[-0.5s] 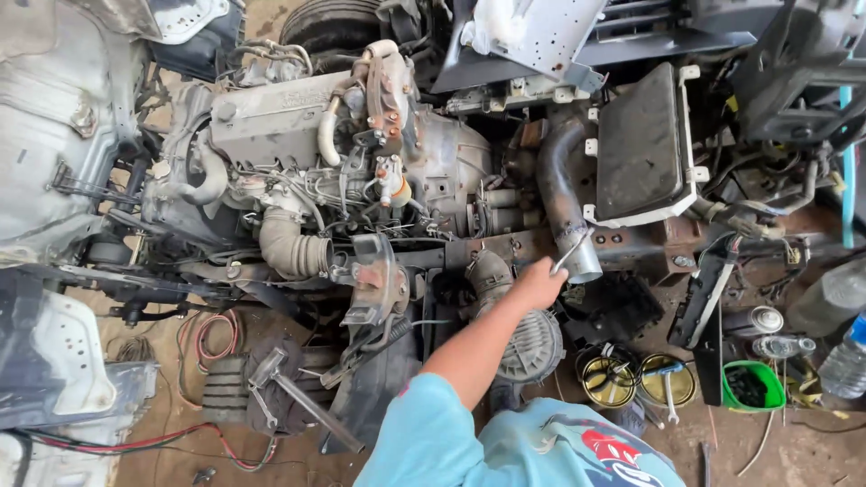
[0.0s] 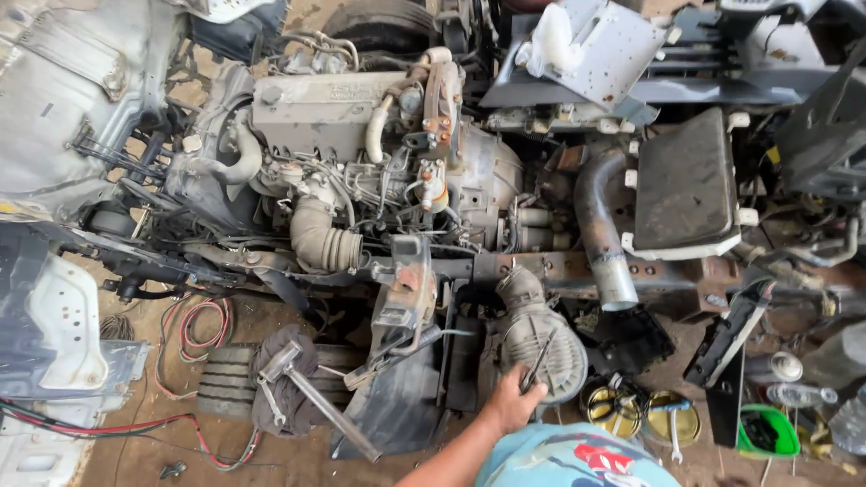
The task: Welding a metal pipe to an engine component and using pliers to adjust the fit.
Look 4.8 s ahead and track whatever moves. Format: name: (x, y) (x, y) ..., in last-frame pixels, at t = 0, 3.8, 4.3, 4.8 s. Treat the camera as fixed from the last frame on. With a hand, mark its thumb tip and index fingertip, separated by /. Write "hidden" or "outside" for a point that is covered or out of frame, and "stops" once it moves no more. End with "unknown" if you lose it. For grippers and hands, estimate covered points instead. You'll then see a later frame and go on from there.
metal pliers: (537, 365) (581, 121) (518, 94) (520, 102)
left hand: (543, 387)/(536, 383) (586, 105)/(600, 121) (528, 97)/(535, 106) (536, 115)/(536, 114)

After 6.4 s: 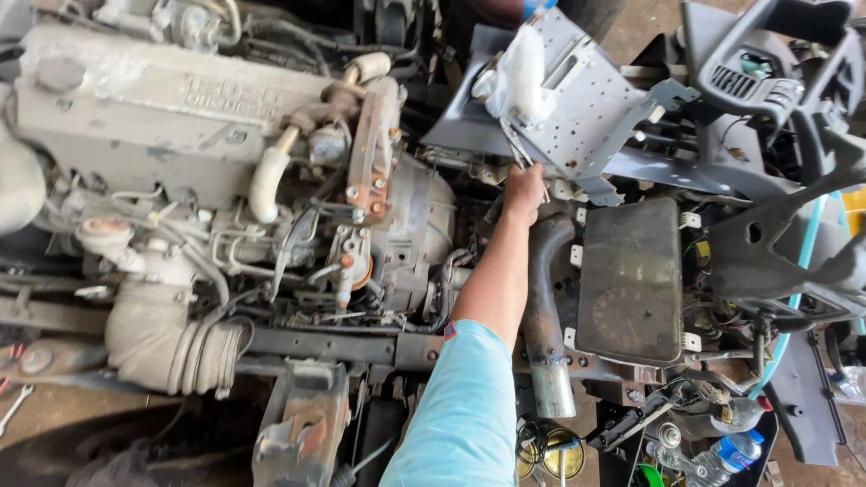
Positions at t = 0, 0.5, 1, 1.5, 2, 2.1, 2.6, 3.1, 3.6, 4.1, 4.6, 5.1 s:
metal pliers: (518, 149) (538, 180) (544, 259) (559, 364) (576, 363) (567, 372) (574, 377) (571, 375) (568, 372) (570, 368) (558, 340) (506, 370)
left hand: (538, 167)/(539, 163) (557, 189)/(555, 192) (547, 267)/(547, 279) (551, 384)/(540, 368) (560, 377)/(544, 366) (564, 382)/(550, 367) (573, 384)/(559, 367) (571, 384)/(554, 372) (564, 381)/(550, 367) (562, 379)/(547, 367) (553, 363)/(534, 355) (507, 397)/(500, 392)

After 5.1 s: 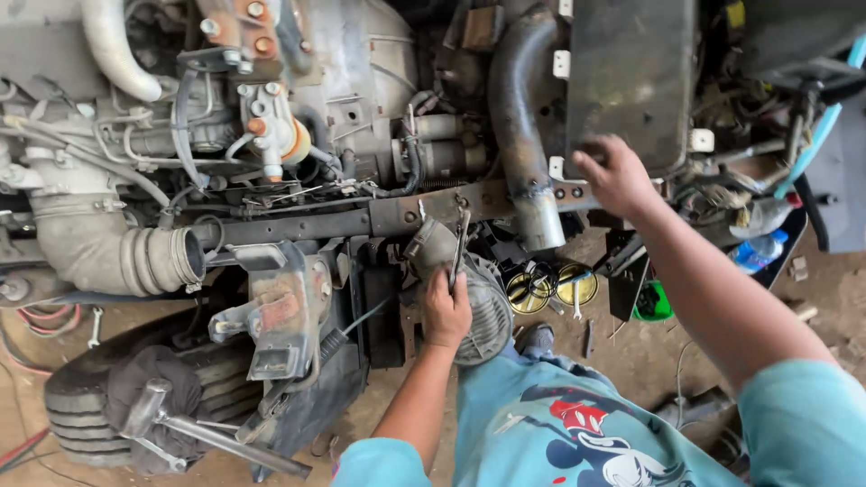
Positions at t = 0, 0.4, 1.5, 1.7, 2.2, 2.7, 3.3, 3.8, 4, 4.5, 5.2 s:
metal pliers: (460, 245) (451, 253) (447, 239) (438, 238) (429, 232) (465, 236) (515, 228) (518, 226) (525, 200) (528, 217) (532, 186)
curved metal pipe with silver end: (514, 124) (514, 124) (533, 167) (562, 186) (641, 236) (590, 247) (591, 252) (591, 251) (589, 251) (579, 248) (573, 255)
left hand: (462, 273)/(457, 267) (454, 276)/(452, 266) (449, 268)/(451, 263) (445, 268)/(450, 268) (439, 262)/(446, 266) (467, 266)/(464, 268) (508, 249)/(493, 244) (508, 248)/(495, 242) (510, 243)/(497, 235) (516, 246)/(503, 239) (517, 227)/(505, 217)
right hand: (575, 158)/(582, 146) (540, 63)/(551, 44) (648, 117)/(655, 115) (670, 163)/(672, 153) (755, 266)/(770, 266) (668, 284)/(670, 289) (664, 290)/(661, 290) (663, 295)/(659, 292) (661, 298)/(658, 294) (653, 297)/(656, 299) (647, 298)/(647, 301)

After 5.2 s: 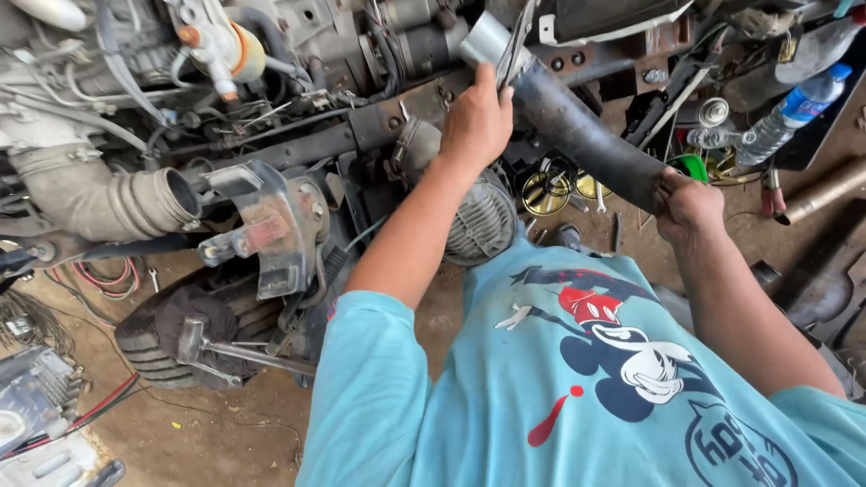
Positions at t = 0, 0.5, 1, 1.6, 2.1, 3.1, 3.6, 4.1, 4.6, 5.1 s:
metal pliers: (516, 47) (485, 106) (517, 88) (523, 64) (522, 47) (494, 105) (506, 96) (508, 76) (515, 89) (520, 68)
curved metal pipe with silver end: (582, 138) (570, 144) (571, 154) (569, 145) (565, 145) (564, 152) (569, 152) (571, 136) (572, 143) (575, 144)
left hand: (505, 101)/(490, 93) (491, 143)/(477, 143) (503, 128)/(488, 125) (499, 112)/(487, 105) (496, 107)/(486, 97) (479, 128)/(470, 120) (481, 134)/(477, 123) (493, 109)/(480, 101) (506, 101)/(496, 90) (500, 109)/(487, 101)
right hand: (669, 171)/(669, 175) (661, 185)/(661, 187) (660, 186)/(656, 188) (660, 187)/(653, 190) (658, 187)/(653, 194) (650, 186)/(637, 194) (654, 195)/(659, 207) (667, 168)/(669, 176) (674, 172)/(673, 175) (674, 176)/(674, 181)

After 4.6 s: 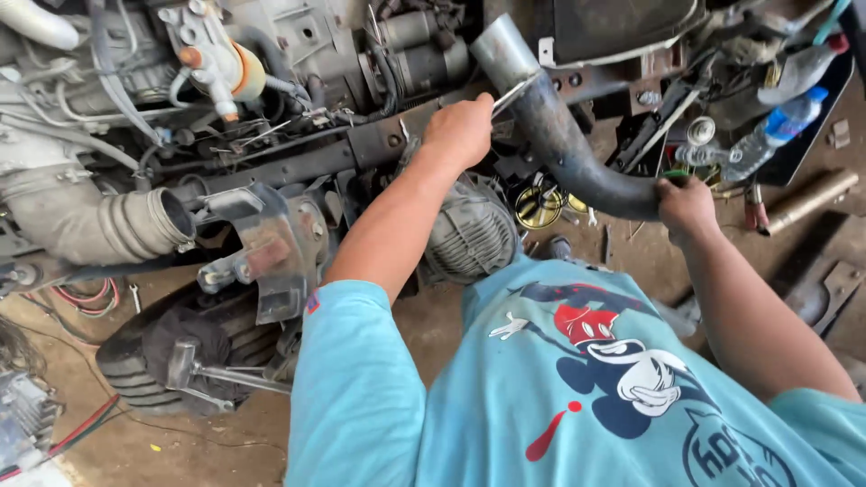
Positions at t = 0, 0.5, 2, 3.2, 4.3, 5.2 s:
metal pliers: (510, 96) (515, 75) (518, 58) (515, 54) (402, 102) (512, 119)
curved metal pipe with silver end: (563, 149) (565, 150) (573, 153) (571, 158) (582, 144) (584, 144)
left hand: (501, 108)/(491, 97) (495, 116)/(482, 107) (495, 112)/(484, 105) (504, 111)/(490, 109) (426, 138)/(423, 149) (505, 151)/(489, 154)
right hand: (663, 177)/(661, 181) (663, 182)/(662, 186) (657, 185)/(663, 205) (624, 205)/(620, 218) (649, 197)/(649, 196) (645, 197)/(647, 189)

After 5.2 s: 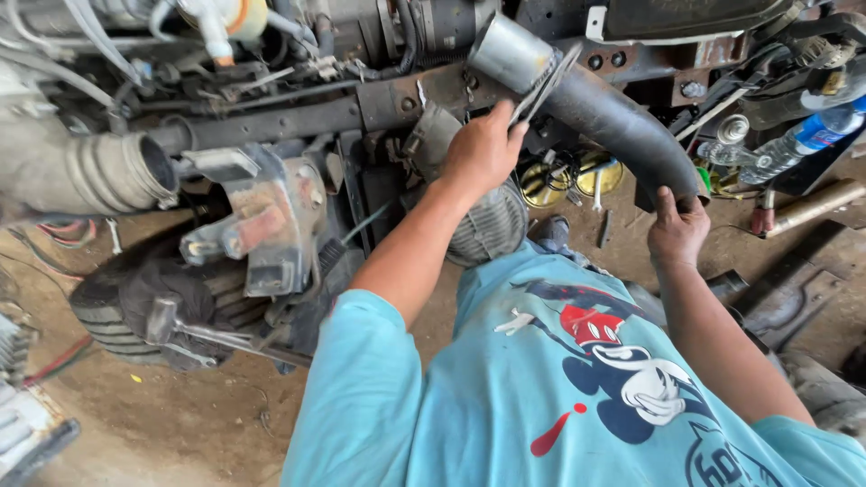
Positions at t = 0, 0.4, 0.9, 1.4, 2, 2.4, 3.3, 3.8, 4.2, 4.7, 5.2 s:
metal pliers: (544, 85) (538, 85) (493, 66) (487, 78) (480, 80) (496, 79) (513, 52) (514, 44) (514, 48) (528, 80) (526, 98)
curved metal pipe with silver end: (612, 122) (612, 121) (614, 127) (610, 127) (609, 136) (605, 121) (620, 90) (615, 92) (605, 95) (608, 103) (604, 106)
left hand: (531, 121)/(512, 123) (516, 122)/(499, 117) (495, 122)/(479, 121) (489, 130)/(477, 135) (485, 129)/(473, 136) (496, 126)/(483, 131) (505, 100)/(491, 94) (515, 100)/(499, 96) (521, 117)/(504, 115) (515, 121)/(498, 114) (514, 123)/(499, 117)
right hand: (668, 189)/(670, 180) (668, 185)/(670, 175) (666, 190)/(667, 181) (661, 187)/(661, 179) (674, 186)/(660, 188) (692, 182)/(677, 178) (694, 166)/(687, 170) (693, 159)/(682, 157) (674, 176)/(665, 171) (671, 181)/(660, 177) (675, 184)/(661, 180)

